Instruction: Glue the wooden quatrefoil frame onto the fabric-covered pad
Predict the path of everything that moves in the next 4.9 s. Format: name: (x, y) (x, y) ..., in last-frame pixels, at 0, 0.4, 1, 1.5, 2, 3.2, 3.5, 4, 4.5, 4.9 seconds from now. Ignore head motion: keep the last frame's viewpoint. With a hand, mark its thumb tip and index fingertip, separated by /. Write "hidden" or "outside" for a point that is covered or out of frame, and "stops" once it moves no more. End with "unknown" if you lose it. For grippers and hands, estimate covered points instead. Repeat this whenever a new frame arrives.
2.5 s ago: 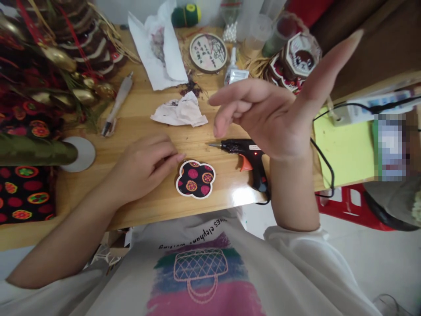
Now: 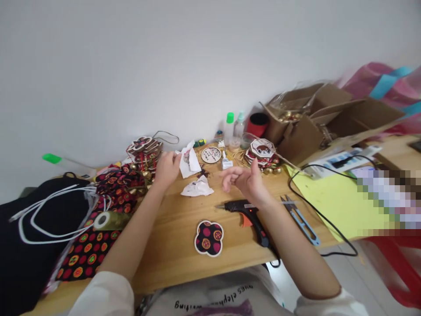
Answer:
black and orange hot glue gun: (246, 212) (246, 212) (246, 212) (246, 212) (246, 209) (245, 227) (241, 228) (235, 227) stops
left hand: (181, 155)/(180, 160) (187, 148)/(183, 145) (187, 172)/(186, 156) (204, 253)/(208, 217) (204, 251)/(204, 215) (205, 257)/(203, 214) (205, 253)/(204, 219) stops
right hand: (257, 154)/(221, 182) (259, 149)/(221, 180) (249, 151)/(224, 176) (253, 219)/(259, 222) (238, 220)/(257, 216) (237, 236)/(254, 231) (233, 237)/(246, 227) (233, 236)/(240, 223) (235, 237)/(237, 221) (238, 237)/(237, 221)

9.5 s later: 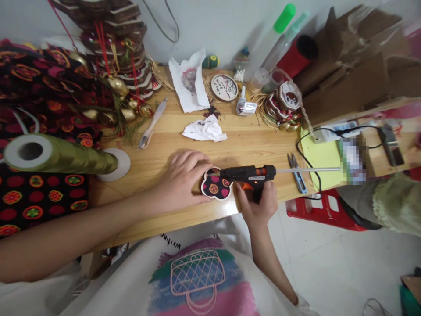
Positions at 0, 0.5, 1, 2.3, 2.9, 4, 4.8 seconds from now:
black and orange hot glue gun: (253, 176) (252, 176) (252, 175) (252, 174) (249, 166) stops
left hand: (211, 197)/(212, 168) (211, 198)/(213, 167) (212, 197)/(213, 167) (214, 199)/(214, 169) (212, 197)/(213, 168) (211, 196)/(212, 168) (209, 195)/(213, 157)
right hand: (238, 184)/(254, 176) (238, 183)/(255, 176) (238, 183)/(254, 177) (238, 185)/(255, 177) (240, 180)/(253, 172) (240, 178)/(252, 167) (240, 178)/(252, 168)

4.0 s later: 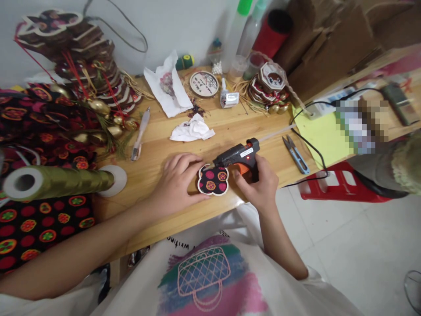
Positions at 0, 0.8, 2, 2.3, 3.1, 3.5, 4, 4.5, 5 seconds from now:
black and orange hot glue gun: (242, 156) (242, 156) (242, 156) (243, 156) (242, 155) (242, 155) (247, 154) (252, 155) (256, 153)
patterned fabric quatrefoil pad with wooden rim: (213, 180) (213, 179) (213, 182) (214, 182) (214, 182) (214, 182) (214, 182) (213, 175) (207, 169)
left hand: (210, 194)/(206, 166) (208, 193)/(204, 156) (213, 201)/(204, 154) (203, 184)/(187, 193) (209, 193)/(191, 201) (208, 193)/(191, 200) (210, 197)/(200, 198) (204, 185)/(207, 187) (201, 181)/(198, 187)
right hand: (235, 170)/(245, 157) (235, 170)/(245, 158) (235, 170)/(246, 158) (234, 170)/(246, 157) (233, 169)/(246, 157) (233, 169)/(246, 157) (236, 168)/(251, 157) (240, 168)/(255, 158) (243, 167)/(260, 157)

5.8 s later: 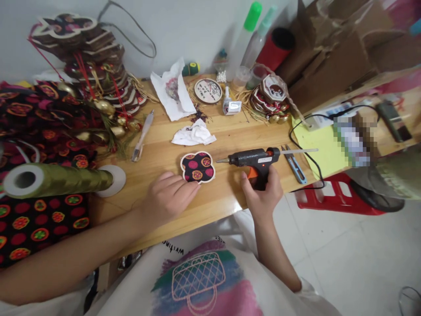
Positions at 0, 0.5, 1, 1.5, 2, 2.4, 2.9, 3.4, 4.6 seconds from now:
black and orange hot glue gun: (257, 161) (257, 161) (250, 163) (247, 163) (259, 161) (257, 161) (244, 166) (237, 167) (236, 166)
patterned fabric quatrefoil pad with wooden rim: (198, 168) (189, 162) (204, 175) (203, 171) stops
left hand: (197, 184)/(194, 190) (194, 181)/(187, 190) (200, 192)/(198, 195) (195, 189)/(203, 184) (194, 186)/(201, 182) (194, 185)/(195, 191) (200, 194)/(204, 187) (195, 193)/(203, 187) (195, 193)/(204, 187)
right hand: (242, 174)/(257, 167) (244, 173)/(260, 164) (239, 175)/(252, 167) (238, 175)/(249, 167) (241, 173)/(264, 163) (240, 173)/(261, 163) (233, 178)/(246, 172) (230, 179)/(240, 167) (233, 178)/(240, 162)

